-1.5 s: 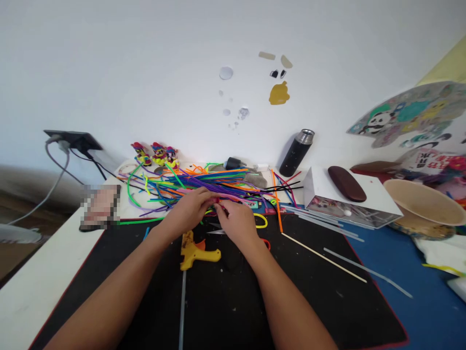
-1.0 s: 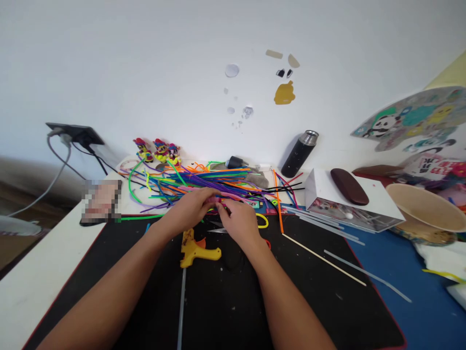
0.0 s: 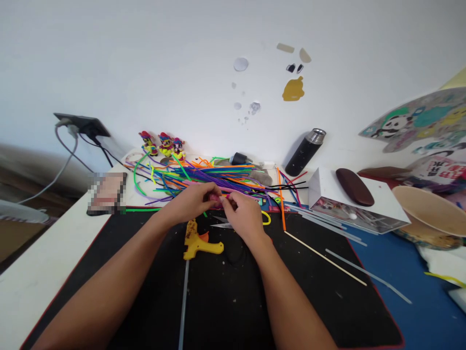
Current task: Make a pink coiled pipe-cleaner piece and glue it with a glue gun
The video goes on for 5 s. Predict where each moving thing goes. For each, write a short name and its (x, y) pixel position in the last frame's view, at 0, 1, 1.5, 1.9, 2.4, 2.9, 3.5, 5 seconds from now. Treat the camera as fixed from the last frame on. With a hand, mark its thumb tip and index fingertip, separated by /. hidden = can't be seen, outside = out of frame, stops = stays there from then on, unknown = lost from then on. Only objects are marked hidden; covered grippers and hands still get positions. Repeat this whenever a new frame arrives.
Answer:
pink coiled pipe-cleaner piece: (217, 197) (218, 198) (219, 198) (220, 198) (220, 196) (221, 188) stops
left hand: (219, 200)/(220, 199) (221, 203)/(220, 198) (226, 205)/(222, 198) (228, 203)/(224, 197) (230, 203)/(223, 194) (221, 189)/(215, 186) (221, 191)/(217, 188) (226, 194)/(224, 186)
right hand: (222, 198)/(226, 206) (224, 191)/(226, 199) (225, 189)/(230, 200) (226, 189)/(232, 200) (228, 187)/(229, 196) (222, 193)/(224, 181) (218, 196)/(219, 191) (223, 190)/(224, 191)

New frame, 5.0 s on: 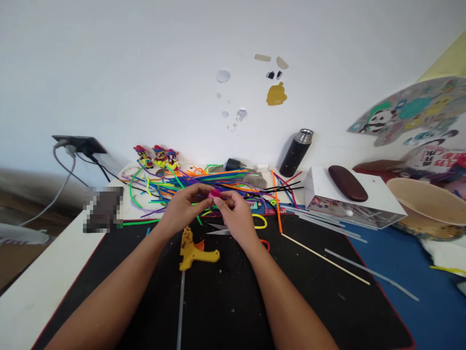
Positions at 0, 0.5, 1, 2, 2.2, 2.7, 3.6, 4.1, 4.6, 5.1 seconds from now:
right hand: (215, 197)/(217, 197) (219, 196)/(220, 197) (219, 195)/(221, 197) (225, 191)/(224, 197) (223, 193)/(222, 198) (222, 195)/(220, 196) (215, 201)/(213, 191) (215, 201)/(212, 191) (214, 198)/(214, 193) (214, 196)/(214, 195)

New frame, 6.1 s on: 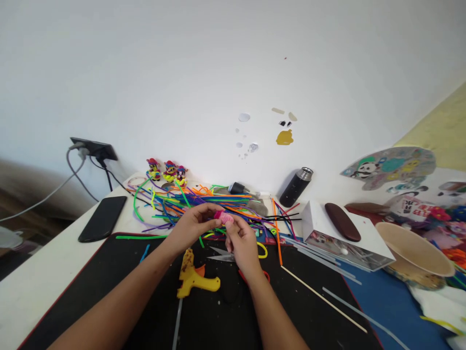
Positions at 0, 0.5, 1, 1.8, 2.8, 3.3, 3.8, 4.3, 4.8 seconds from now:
left hand: (224, 224)/(223, 213) (227, 223)/(227, 213) (228, 220)/(228, 214) (224, 223)/(229, 221) (232, 224)/(230, 211) (230, 219)/(230, 209) (236, 229)/(233, 218) (233, 225)/(230, 214) (234, 227)/(229, 220)
right hand: (227, 220)/(222, 220) (230, 219)/(225, 216) (229, 219)/(225, 215) (227, 222)/(226, 220) (232, 220)/(229, 222) stops

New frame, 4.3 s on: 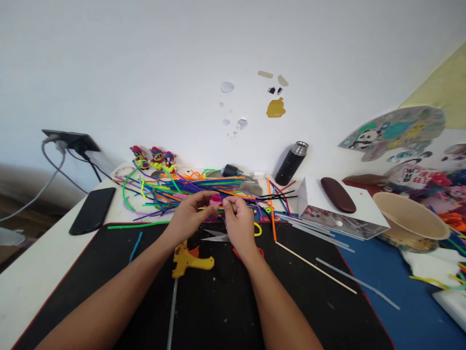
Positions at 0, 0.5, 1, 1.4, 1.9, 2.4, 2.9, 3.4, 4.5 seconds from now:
pink coiled pipe-cleaner piece: (216, 201) (215, 202) (212, 200) (211, 200) (211, 201) (210, 199) (207, 197) (194, 187) (162, 185)
left hand: (222, 206)/(220, 196) (223, 208)/(220, 202) (218, 206)/(216, 199) (219, 205)/(215, 199) (218, 206)/(215, 199) (217, 205)/(214, 199) (214, 203)/(211, 194) (201, 194)/(200, 184) (158, 185)/(171, 176)

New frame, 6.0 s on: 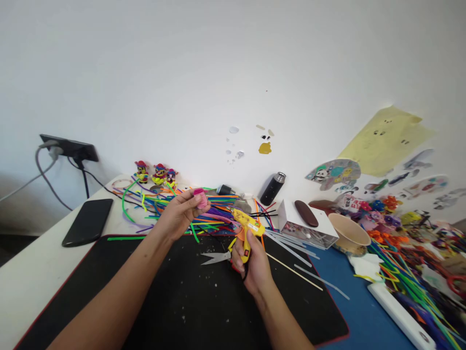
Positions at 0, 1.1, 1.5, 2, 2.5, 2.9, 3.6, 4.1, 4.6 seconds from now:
yellow hot glue gun: (246, 227) (227, 216) stops
left hand: (202, 197)/(203, 193) (203, 206)/(200, 203) (204, 207)/(200, 203) stops
right hand: (248, 228)/(234, 232) (224, 217)/(214, 230) (224, 219)/(215, 233) (224, 218)/(216, 238) (224, 218)/(216, 237) (224, 218)/(217, 240) stops

